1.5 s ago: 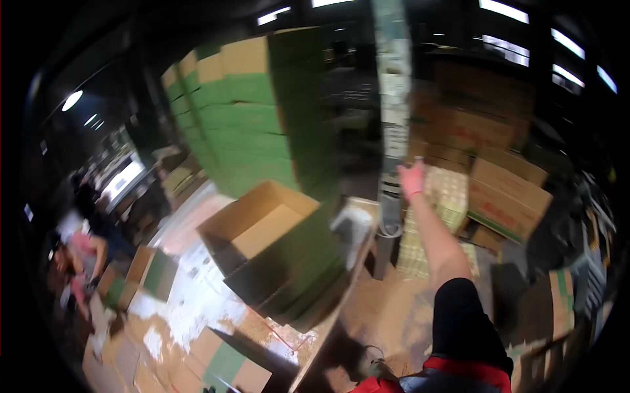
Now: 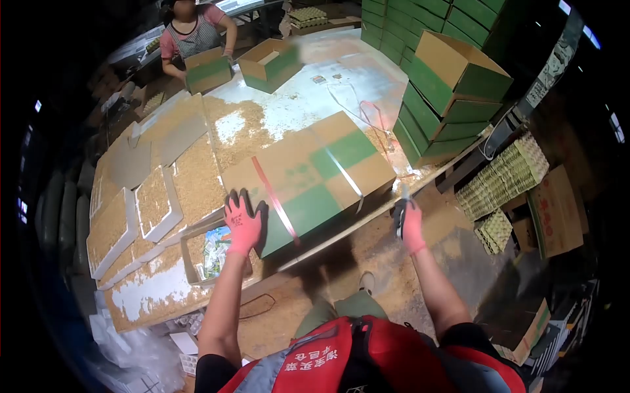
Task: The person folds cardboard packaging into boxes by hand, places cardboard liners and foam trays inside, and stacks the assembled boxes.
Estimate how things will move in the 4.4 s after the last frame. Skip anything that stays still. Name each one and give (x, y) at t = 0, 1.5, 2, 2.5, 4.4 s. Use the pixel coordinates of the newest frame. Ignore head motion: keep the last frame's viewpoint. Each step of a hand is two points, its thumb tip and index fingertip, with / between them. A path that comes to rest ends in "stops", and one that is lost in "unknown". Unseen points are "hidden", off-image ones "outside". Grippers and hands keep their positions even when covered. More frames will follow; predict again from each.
small utility knife: (404, 193) (360, 233) (397, 162) (390, 117) (534, 106)
stack of flat green-brown cartons: (307, 182) (307, 182) (315, 181) (308, 182) (320, 191)
red plastic strap: (275, 199) (275, 199) (275, 201) (255, 184) hidden
left hand: (263, 209)/(245, 191) (253, 207)/(240, 202) (258, 216)/(254, 213) (229, 193)/(221, 188) (317, 178)/(309, 159)
right hand: (398, 207)/(392, 208) (343, 254)/(339, 255) (393, 169)/(390, 166) (390, 124)/(386, 129) (528, 109)/(528, 110)

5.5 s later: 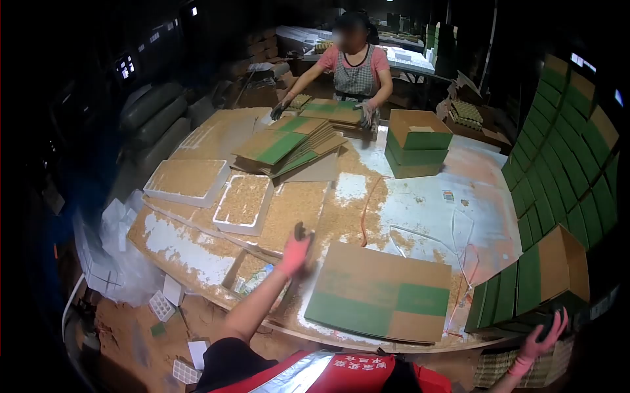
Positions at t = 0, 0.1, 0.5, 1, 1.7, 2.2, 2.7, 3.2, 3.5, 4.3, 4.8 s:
stack of flat green-brown cartons: (380, 293) (380, 293) (384, 297) (373, 294) (360, 333) (283, 321) (234, 288) (201, 299) stops
shallow cardboard box of colorful cards: (254, 277) (254, 277) (254, 277) (260, 281) (169, 249) stops
green and brown carton: hidden hidden hidden hidden hidden hidden (224, 286) (196, 273) (181, 271) (202, 287) (193, 274)
left hand: (314, 237)/(304, 226) (289, 214)/(286, 208) (313, 273)/(300, 257) (280, 320)/(275, 300) (221, 291)/(218, 274) (200, 312)/(211, 310) (177, 288)/(174, 281) (166, 260)/(163, 243) (168, 271)/(168, 256) (197, 287)/(198, 268) (165, 277)/(165, 253)
right hand: (547, 325)/(558, 312) (504, 291)/(513, 273) (456, 286)/(462, 275) (429, 294)/(429, 299) (419, 366)/(421, 358) (341, 335)/(337, 336) (268, 310)/(287, 290) (253, 295)/(261, 280) (190, 268)/(198, 253) (187, 265)/(193, 247) (227, 281)/(234, 269)

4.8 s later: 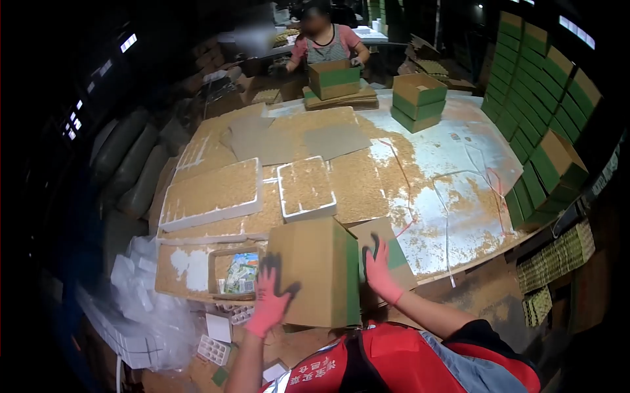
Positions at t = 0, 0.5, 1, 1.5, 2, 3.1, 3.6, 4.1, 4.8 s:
green and brown carton: (315, 273) (304, 277) (316, 268) (317, 254) (330, 251) (329, 225) (329, 225) (333, 226) (478, 169)
white foam tray filled with husks: (306, 189) (306, 189) (290, 186) (318, 179) (323, 247) (327, 222) hidden hidden hidden
gray cardboard liner sheet: hidden hidden hidden hidden (310, 139) (319, 133) (330, 213) (329, 224) (493, 155)
small printed card: hidden hidden hidden hidden hidden (239, 276) (320, 248) (308, 251) (453, 148)
left hand: (296, 292)/(274, 267) (249, 299)/(254, 291) (272, 283)/(264, 276) (278, 259)/(277, 255) (280, 251)/(282, 246) (246, 275)/(240, 275) (319, 246)/(317, 225) (295, 249)/(291, 237) (464, 161)/(461, 161)
right hand: (356, 259)/(360, 242) (323, 316)/(305, 306) (305, 195)/(320, 195) (361, 163)/(350, 154) (350, 220)/(343, 209) (342, 163)/(334, 150) (341, 243)/(330, 233) (377, 216)/(378, 205) (525, 165)/(523, 158)

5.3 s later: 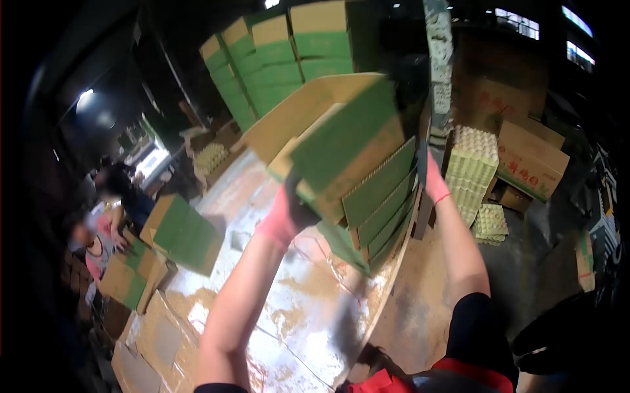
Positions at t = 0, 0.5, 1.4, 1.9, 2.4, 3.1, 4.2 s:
green and brown carton: (325, 142) (328, 184) (221, 260) (224, 254) stops
gray cardboard liner sheet: (223, 322) (309, 182) (173, 314) hidden hidden hidden hidden
stack of assembled green cartons: (369, 211) (360, 234) (270, 297) (258, 303) stops
left hand: (303, 171)/(323, 169) (293, 211)/(304, 212) (171, 329)/(186, 318) outside unknown
right hand: (424, 146)/(417, 145) (407, 194)/(398, 193) (351, 261)/(348, 248) outside outside unknown

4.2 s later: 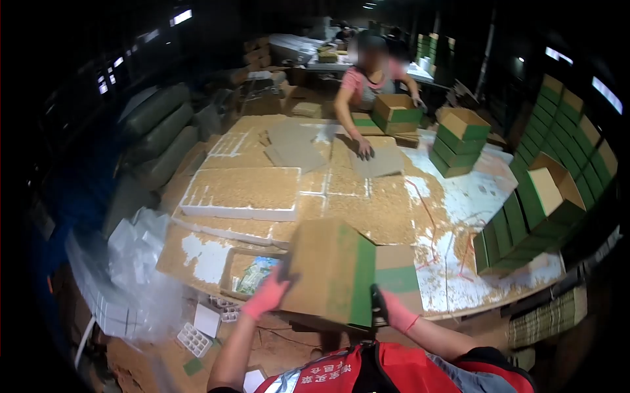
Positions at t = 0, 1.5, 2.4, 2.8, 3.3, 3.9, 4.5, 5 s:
green and brown carton: (330, 273) (358, 273) (371, 265) (363, 264) (363, 264) (355, 251) (352, 254) (484, 176)
white foam tray filled with husks: (379, 218) (417, 214) (362, 256) (362, 256) (362, 256) hidden hidden hidden
gray cardboard liner sheet: (293, 145) (293, 145) (293, 145) (290, 140) (336, 172) (370, 244) (360, 252) hidden
small printed card: hidden hidden hidden hidden (242, 282) (358, 255) (356, 257) hidden
left hand: (301, 283)/(295, 264) (321, 254)/(320, 250) (320, 254)/(313, 243) (257, 290)/(244, 280) (243, 283)/(240, 283) (346, 261)/(348, 251) (335, 259)/(328, 247) (471, 183)/(477, 186)
right hand: (376, 281)/(378, 274) (461, 200)/(455, 195) (338, 196)/(338, 195) (304, 162)/(318, 149) (372, 188)/(361, 177) (392, 261)/(383, 250) (385, 247)/(387, 247) (590, 212)/(598, 213)

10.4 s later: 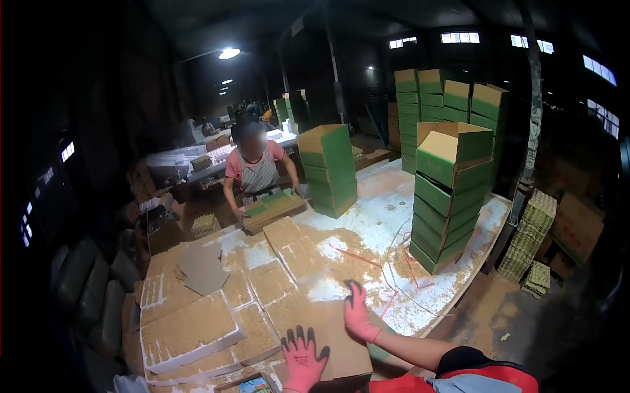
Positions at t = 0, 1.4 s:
green and brown carton: (323, 339) (288, 352)
left hand: (326, 353)/(304, 331) (304, 391)/(293, 385)
right hand: (346, 304)/(351, 287) (319, 356)/(313, 344)

